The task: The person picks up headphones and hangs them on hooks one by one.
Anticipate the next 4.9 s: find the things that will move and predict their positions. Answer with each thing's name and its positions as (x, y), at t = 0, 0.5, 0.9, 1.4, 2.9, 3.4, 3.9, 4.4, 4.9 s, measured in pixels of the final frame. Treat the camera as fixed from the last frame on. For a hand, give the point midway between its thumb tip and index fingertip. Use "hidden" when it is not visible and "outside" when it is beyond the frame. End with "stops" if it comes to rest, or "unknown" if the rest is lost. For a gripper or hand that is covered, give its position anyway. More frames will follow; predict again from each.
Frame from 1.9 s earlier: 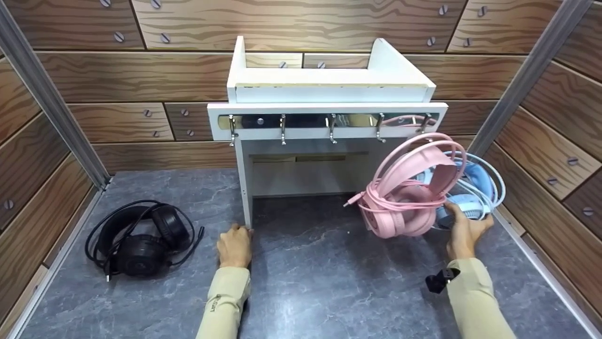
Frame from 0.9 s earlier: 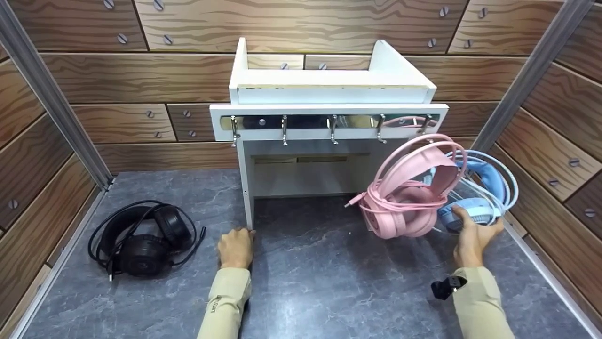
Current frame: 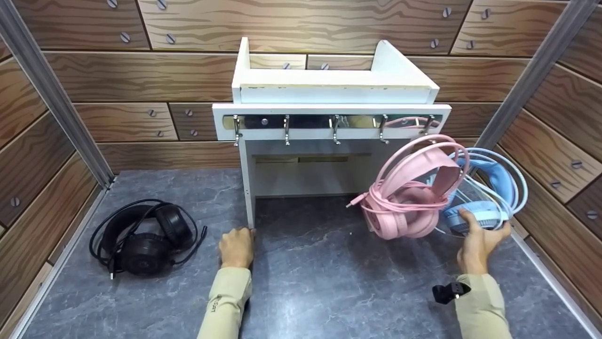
light blue headphones: (482, 193) (483, 194) (484, 197) (486, 197) (490, 203) (491, 205) stops
right hand: (487, 216) (487, 218) (488, 220) (489, 220) (496, 228) (497, 230) (499, 231) (502, 233) (504, 236)

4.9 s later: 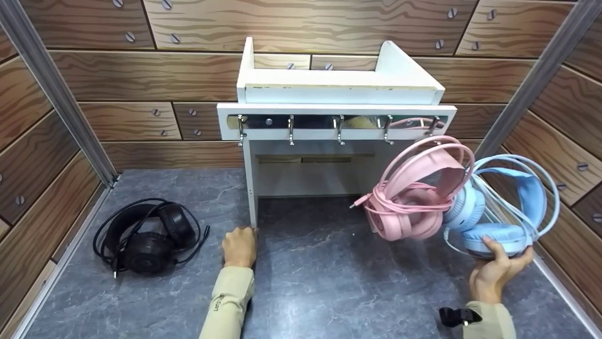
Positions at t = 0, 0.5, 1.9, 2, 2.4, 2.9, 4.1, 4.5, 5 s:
light blue headphones: (499, 208) (501, 211) (503, 217) (503, 217) (504, 218) (505, 220) (507, 223) stops
right hand: (508, 238) (512, 241) (514, 248) (515, 248) (514, 250) (516, 252) (521, 258) stops

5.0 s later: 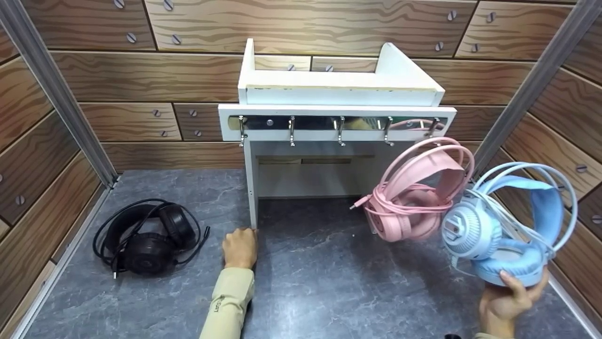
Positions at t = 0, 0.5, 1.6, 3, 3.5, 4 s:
light blue headphones: (508, 225) (508, 226) (510, 228) (506, 230) (501, 228) (496, 225)

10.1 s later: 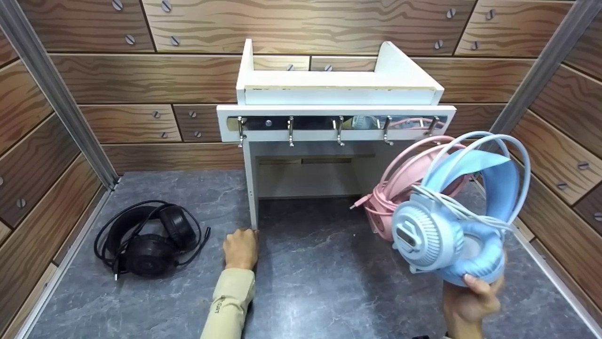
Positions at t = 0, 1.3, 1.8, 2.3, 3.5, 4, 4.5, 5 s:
light blue headphones: (461, 210) (451, 209) (447, 207) (445, 205) (432, 204) (425, 207) (418, 207) (414, 207)
right hand: (476, 259) (472, 256) (470, 253) (468, 251) (459, 250) (454, 252) (448, 250) (443, 251)

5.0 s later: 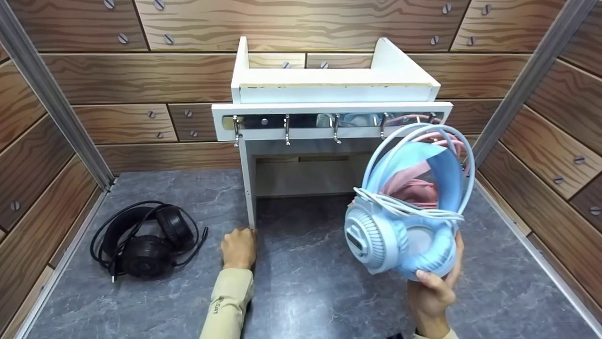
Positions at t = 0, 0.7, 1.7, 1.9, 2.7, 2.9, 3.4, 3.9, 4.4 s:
light blue headphones: (411, 204) (406, 205) (391, 207) (389, 207) (381, 206) (379, 206) (374, 207) (371, 208) (362, 211)
right hand: (441, 247) (437, 246) (425, 248) (424, 248) (417, 247) (415, 248) (411, 248) (407, 249) (401, 250)

